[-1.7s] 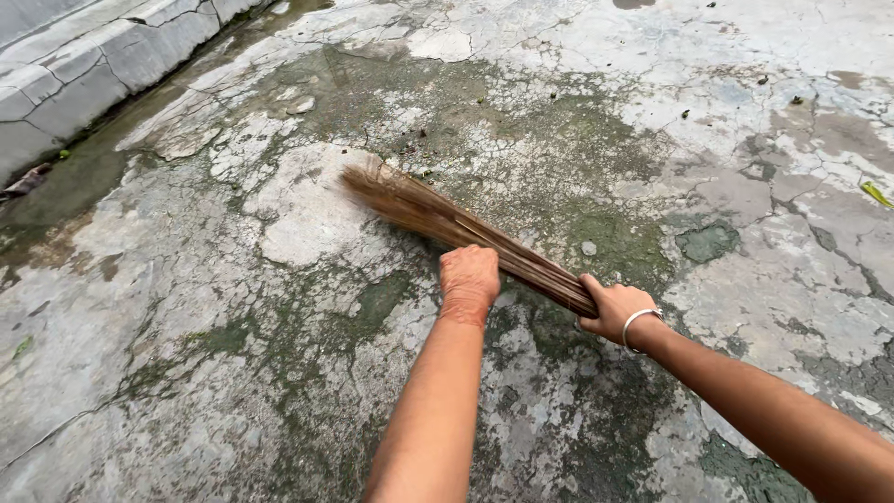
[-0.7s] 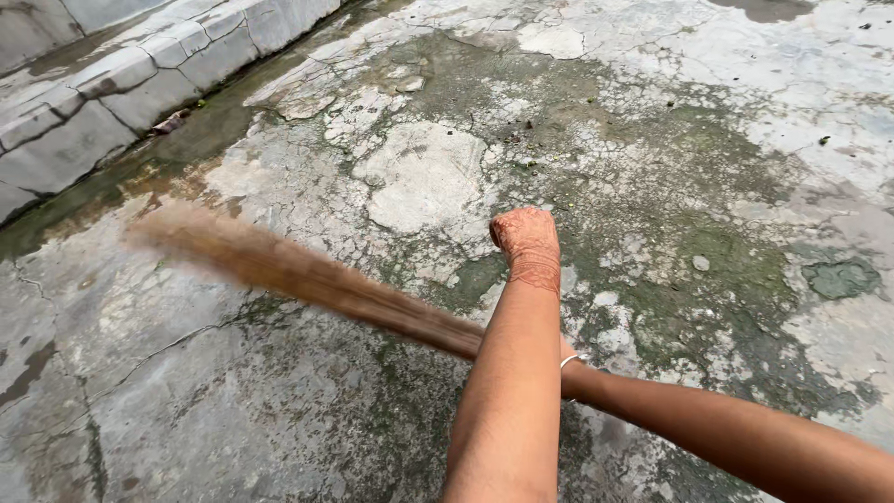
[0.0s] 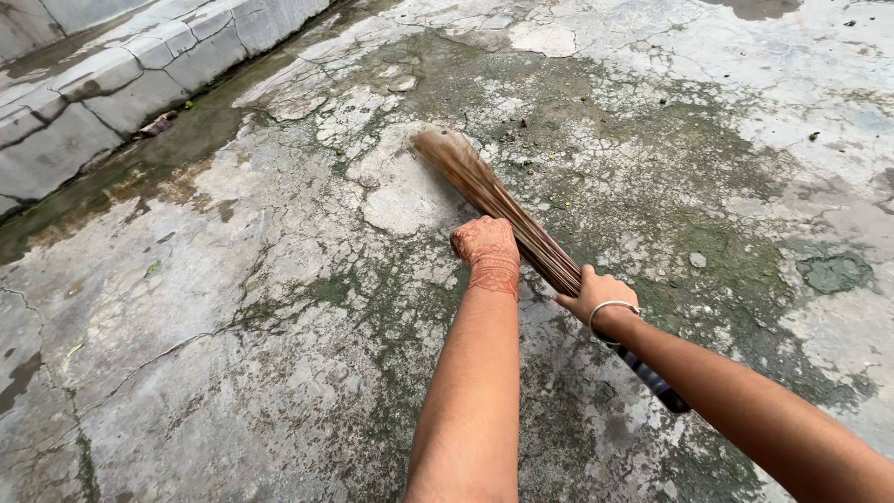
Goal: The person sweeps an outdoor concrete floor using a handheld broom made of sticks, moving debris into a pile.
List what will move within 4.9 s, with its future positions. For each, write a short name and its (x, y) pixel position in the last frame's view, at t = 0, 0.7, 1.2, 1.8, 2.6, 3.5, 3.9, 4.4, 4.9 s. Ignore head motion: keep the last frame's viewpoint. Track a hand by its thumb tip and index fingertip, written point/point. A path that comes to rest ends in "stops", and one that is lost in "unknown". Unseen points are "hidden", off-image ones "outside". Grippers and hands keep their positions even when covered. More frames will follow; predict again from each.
stick broom with wrapped handle: (531, 240) (200, 422) (481, 240) (449, 361) (508, 216) (575, 201) (511, 282) (615, 238) outside
left hand: (506, 247)/(495, 242) (469, 246)/(467, 248) (556, 251)/(549, 239) (711, 283)/(708, 265) (502, 257)/(497, 254) (528, 252)/(524, 247) (614, 224)/(609, 220) (616, 220)/(611, 212) (669, 241)/(670, 226)
right hand: (555, 301)/(584, 287) (321, 437)/(298, 388) (485, 290)/(510, 253) (583, 411)/(575, 350) (551, 293)/(569, 260) (608, 282)/(627, 252) (581, 331)/(582, 293) (672, 294)/(686, 268) outside

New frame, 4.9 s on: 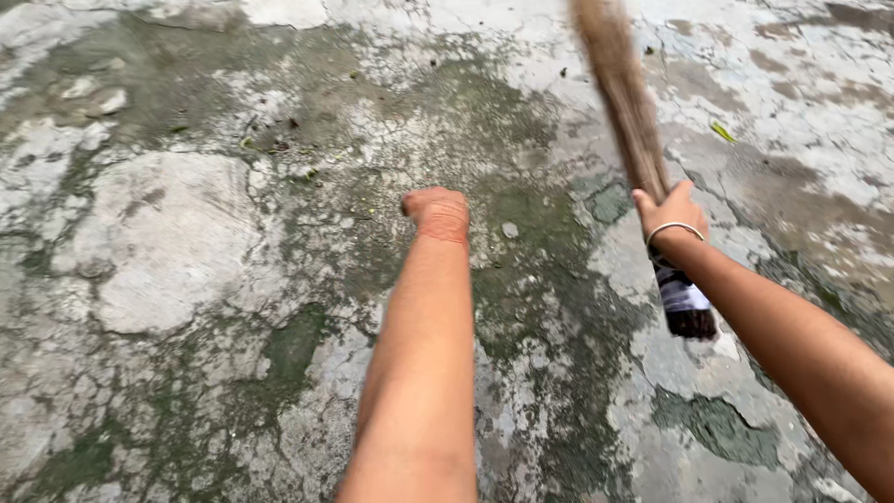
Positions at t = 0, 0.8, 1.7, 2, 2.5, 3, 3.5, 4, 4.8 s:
stick broom with wrapped handle: (643, 161) (578, 193) (756, 259) (665, 232) (676, 155) (728, 204) (624, 174) (685, 148) (712, 69)
small green leaf: (722, 131) (542, 78) outside stops
left hand: (458, 224)/(453, 205) (383, 210)/(362, 203) (471, 213)/(466, 189) (444, 220)/(440, 205) (387, 227)/(388, 206) (489, 232)/(487, 208) (435, 243)/(434, 237) (509, 191)/(506, 181) (488, 135)/(484, 129)
right hand: (633, 196)/(678, 197) (572, 260)/(595, 242) (672, 245)/(669, 272) (584, 273)/(591, 282) (650, 194)/(653, 197) (638, 243)/(655, 250) (652, 242)/(651, 220) (643, 215)/(657, 218) (685, 112)/(708, 114)

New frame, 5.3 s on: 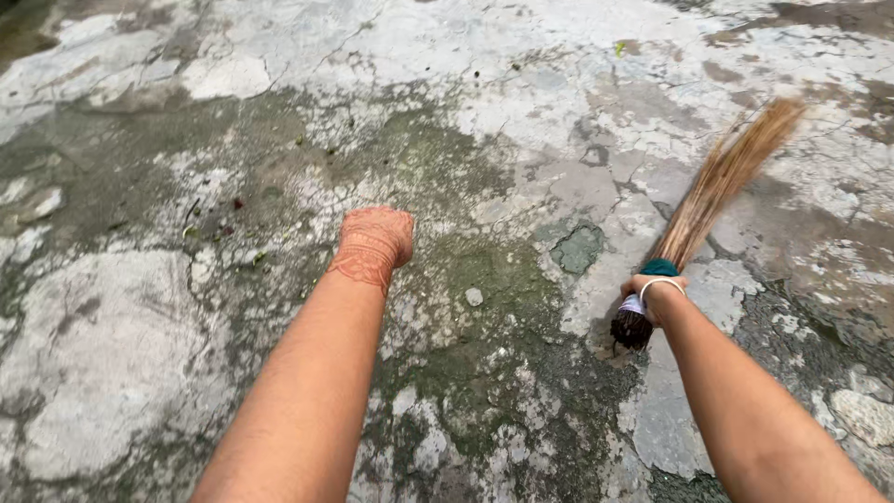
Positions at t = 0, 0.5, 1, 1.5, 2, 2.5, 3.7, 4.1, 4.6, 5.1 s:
stick broom with wrapped handle: (691, 224) (519, 221) (717, 168) (709, 166) (564, 150) (457, 222) (456, 311) (406, 369) (360, 324) (364, 367)
small green leaf: (619, 49) (619, 49) (619, 49) (543, 67) (460, 86) (370, 108) (444, 71) stops
left hand: (397, 237)/(398, 229) (353, 280)/(357, 267) (446, 275)/(448, 256) (463, 299)/(469, 269) (471, 307)/(458, 276) (486, 317)/(464, 308) (397, 390)/(346, 345) (342, 461)/(298, 440) (324, 383)/(282, 378) (304, 445)/(262, 439)
right hand: (631, 291)/(683, 290) (575, 297)/(573, 264) (665, 238)/(682, 244) (656, 218)/(695, 221) (591, 219)/(603, 197) (526, 299)/(517, 276) (501, 261)/(526, 290) (385, 354)/(450, 347) (401, 297)/(443, 289) (338, 384)/(391, 338)

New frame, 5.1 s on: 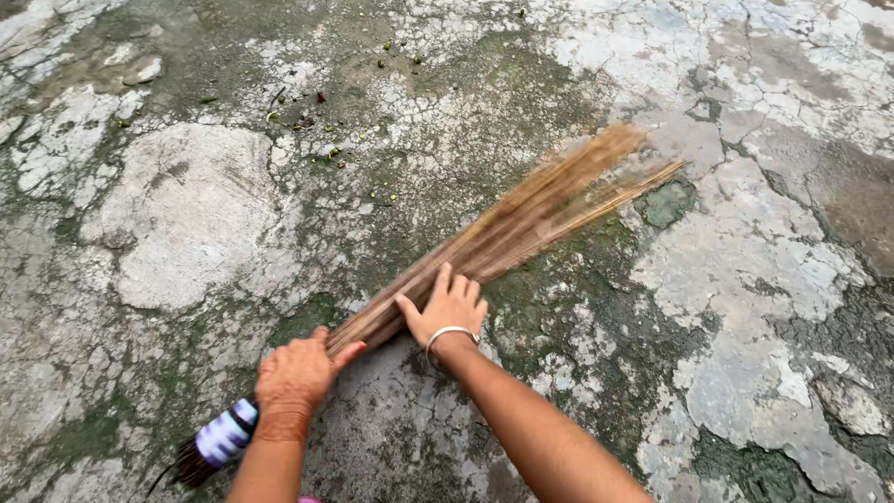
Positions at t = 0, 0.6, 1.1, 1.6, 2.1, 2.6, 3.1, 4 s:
stick broom with wrapped handle: (426, 286) (502, 250) (470, 212) (424, 327) (491, 171) (581, 235) (573, 164) (444, 209)
left hand: (363, 343)/(322, 331) (473, 327)/(450, 316) (482, 283)/(454, 293) (406, 318)/(401, 274) (411, 315)/(422, 271) (433, 297)/(441, 254) (510, 248)/(492, 213) (393, 252)/(362, 238)
right hand: (400, 295)/(456, 265) (465, 273)/(503, 281) (456, 242)/(477, 229) (495, 331)/(505, 299) (512, 212)/(543, 191) (614, 264)/(638, 242) (586, 196)/(617, 202) (415, 226)/(432, 256)

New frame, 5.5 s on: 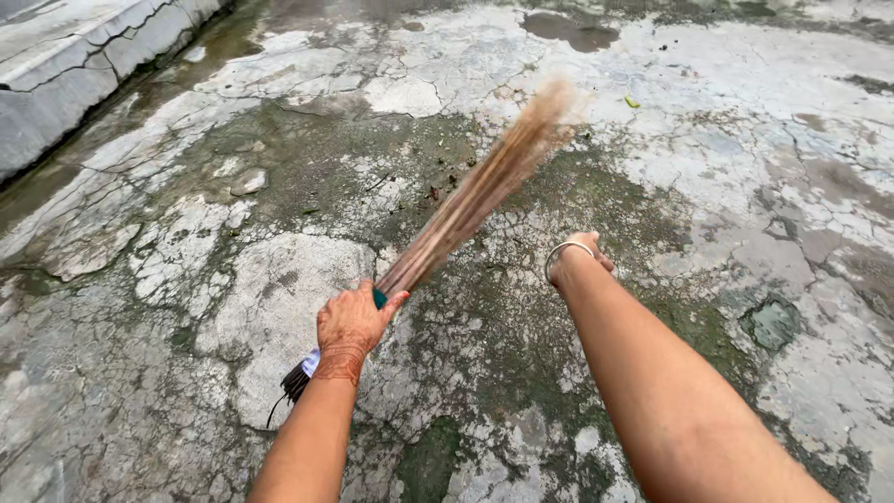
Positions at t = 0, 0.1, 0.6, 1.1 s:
stick broom with wrapped handle: (433, 245) (458, 266) (417, 279) (487, 234)
left hand: (405, 297)/(367, 293) (420, 313)/(384, 296) (377, 336)/(337, 330) (445, 259)/(435, 268)
right hand: (603, 238)/(600, 263) (603, 246)/(601, 275) (533, 245)/(524, 271) (438, 251)/(459, 256)

